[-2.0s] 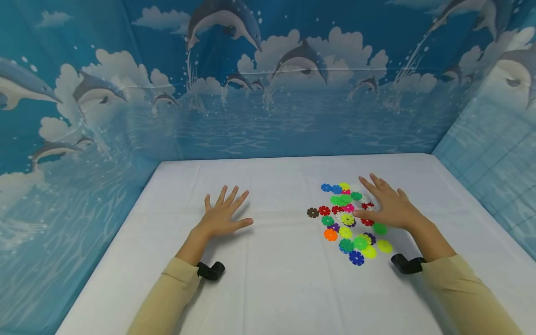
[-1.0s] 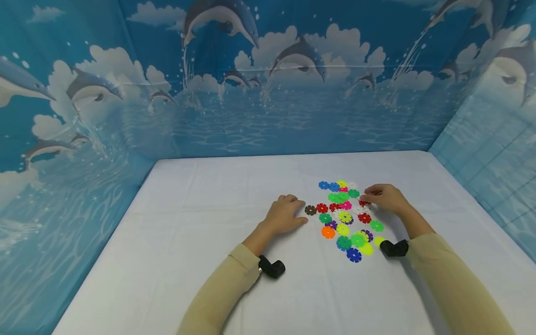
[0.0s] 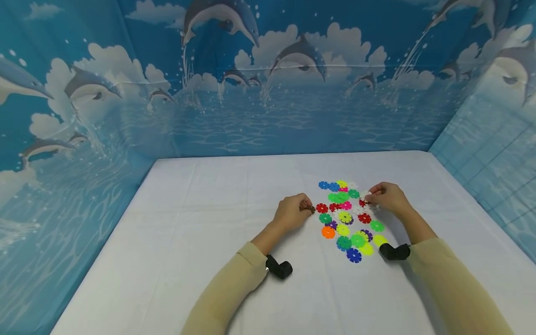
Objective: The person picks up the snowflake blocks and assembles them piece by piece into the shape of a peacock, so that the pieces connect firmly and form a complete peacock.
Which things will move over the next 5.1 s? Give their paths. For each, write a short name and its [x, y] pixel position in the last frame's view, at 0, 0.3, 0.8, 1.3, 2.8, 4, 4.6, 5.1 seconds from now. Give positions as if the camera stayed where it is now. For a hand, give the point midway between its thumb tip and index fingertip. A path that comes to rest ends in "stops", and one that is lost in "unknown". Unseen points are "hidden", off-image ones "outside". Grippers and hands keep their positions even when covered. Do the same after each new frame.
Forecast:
brown snowflake block: [310, 209] [299, 213] [286, 226] [288, 228] [286, 227] [284, 223] [282, 223] [280, 221]
white snowflake block: [368, 196] [353, 200] [315, 219] [297, 225] [291, 224] [285, 216] [282, 213] [281, 211]
white snowflake block: [352, 185] [352, 185] [352, 185] [352, 185] [352, 185] [351, 184] [344, 185] [318, 202]
left hand: [319, 208] [306, 212] [294, 225] [295, 226] [293, 225] [292, 224] [290, 222] [288, 220]
right hand: [375, 195] [362, 199] [325, 215] [308, 225] [315, 212] [362, 185] [352, 183] [327, 202]

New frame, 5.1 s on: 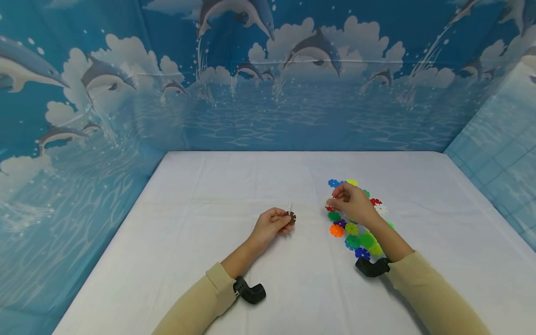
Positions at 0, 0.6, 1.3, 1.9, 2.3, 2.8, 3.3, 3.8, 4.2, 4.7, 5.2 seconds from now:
brown snowflake block: [291, 218] [294, 220] [296, 227] [295, 222] [293, 219] [293, 219] [294, 220] [297, 222] [297, 225] [296, 226] [297, 230]
white snowflake block: [291, 208] [297, 214] [298, 219] [290, 216] [288, 214] [287, 213] [289, 215] [291, 216] [293, 217] [293, 218] hidden
white snowflake block: [329, 200] [304, 219] [300, 227] [297, 214] [296, 211] [295, 210] [295, 211] [299, 214] [301, 217] [302, 219] [296, 222]
white snowflake block: [380, 209] [380, 209] [380, 209] [380, 208] [381, 208] [373, 206] [332, 211] [310, 222] [308, 224] [306, 225] [303, 230]
left hand: [298, 218] [300, 219] [302, 226] [300, 222] [298, 221] [298, 219] [299, 221] [301, 223] [302, 225] stops
right hand: [339, 200] [312, 221] [309, 229] [359, 198] [389, 206] [379, 205] [339, 211] [316, 225] [314, 228] [313, 229] [310, 233]

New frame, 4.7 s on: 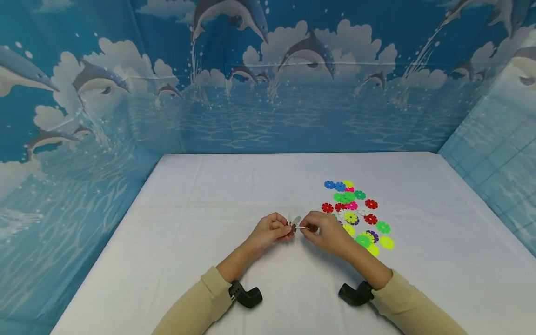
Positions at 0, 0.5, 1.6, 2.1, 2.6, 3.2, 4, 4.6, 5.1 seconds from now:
white snowflake block: [297, 221] [292, 224] [287, 216] [288, 216] [289, 218] [291, 219] stops
white snowflake block: [301, 227] [298, 232] [296, 216] [297, 214] [297, 217] [298, 218] stops
white snowflake block: [363, 211] [363, 211] [362, 211] [360, 213] [319, 223] [305, 226] stops
right hand: [309, 231] [306, 235] [369, 210] [367, 213] [327, 226] [313, 228] [311, 234] [315, 227] [350, 213]

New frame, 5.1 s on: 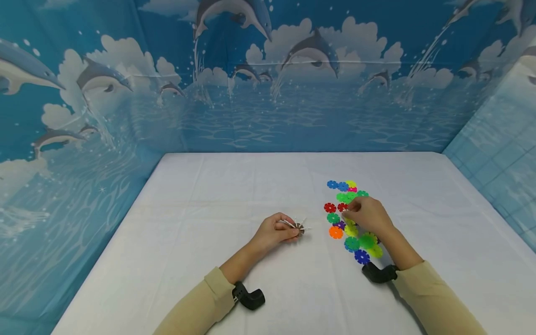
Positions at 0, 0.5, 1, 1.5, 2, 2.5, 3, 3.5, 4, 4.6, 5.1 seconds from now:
brown snowflake block: [299, 229] [297, 227] [296, 225] [296, 224] [295, 224] [291, 221] [293, 222] [289, 217] [286, 217] stops
white snowflake block: [345, 216] [345, 213] [325, 220] [307, 226] [302, 230] [298, 228] [299, 231] hidden hidden hidden hidden
light green snowflake block: [352, 197] [352, 197] [352, 197] [352, 197] [352, 197] [352, 197] [352, 197] [352, 196] [350, 196] [323, 212] [305, 222]
left hand: [305, 228] [301, 228] [301, 226] [301, 224] [300, 226] [298, 219] [299, 218] [295, 217] stops
right hand: [353, 214] [352, 212] [332, 220] [316, 230] [311, 234] [329, 223] [363, 201] [361, 196] [360, 197] [331, 213] [313, 225]

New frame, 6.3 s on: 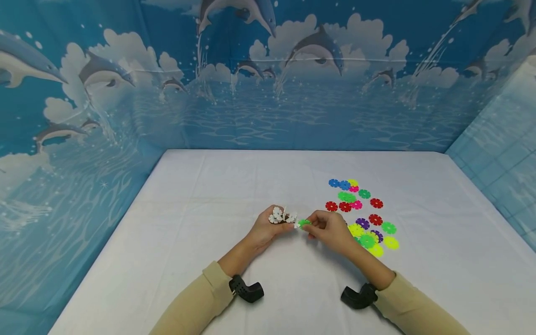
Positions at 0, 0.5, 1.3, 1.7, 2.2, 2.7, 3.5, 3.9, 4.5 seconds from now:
light green snowflake block: [349, 198] [349, 198] [350, 198] [349, 198] [346, 199] [322, 213] [313, 222] [310, 226] [313, 221]
right hand: [312, 228] [311, 229] [356, 197] [357, 198] [356, 199] [334, 215] [321, 225] [320, 231] [327, 223]

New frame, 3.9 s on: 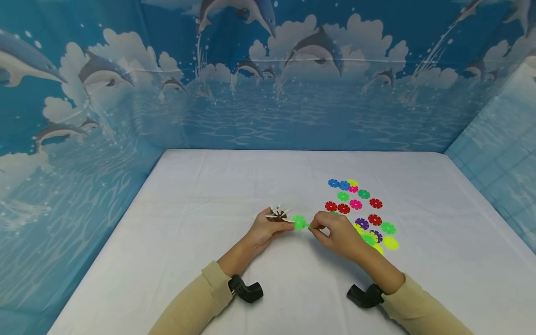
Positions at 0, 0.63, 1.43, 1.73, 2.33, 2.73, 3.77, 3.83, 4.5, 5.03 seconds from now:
light green snowflake block: [310, 226] [313, 221] [316, 223] [316, 221] [316, 223] [314, 224] [307, 239] [308, 239] [308, 233] [309, 232]
light green snowflake block: [343, 196] [343, 196] [343, 195] [342, 195] [322, 208] [313, 218] [308, 231] [309, 230] [308, 225] [309, 224]
right hand: [319, 231] [326, 223] [351, 196] [351, 196] [334, 210] [324, 218] [316, 232] [315, 232] [317, 226] [319, 225]

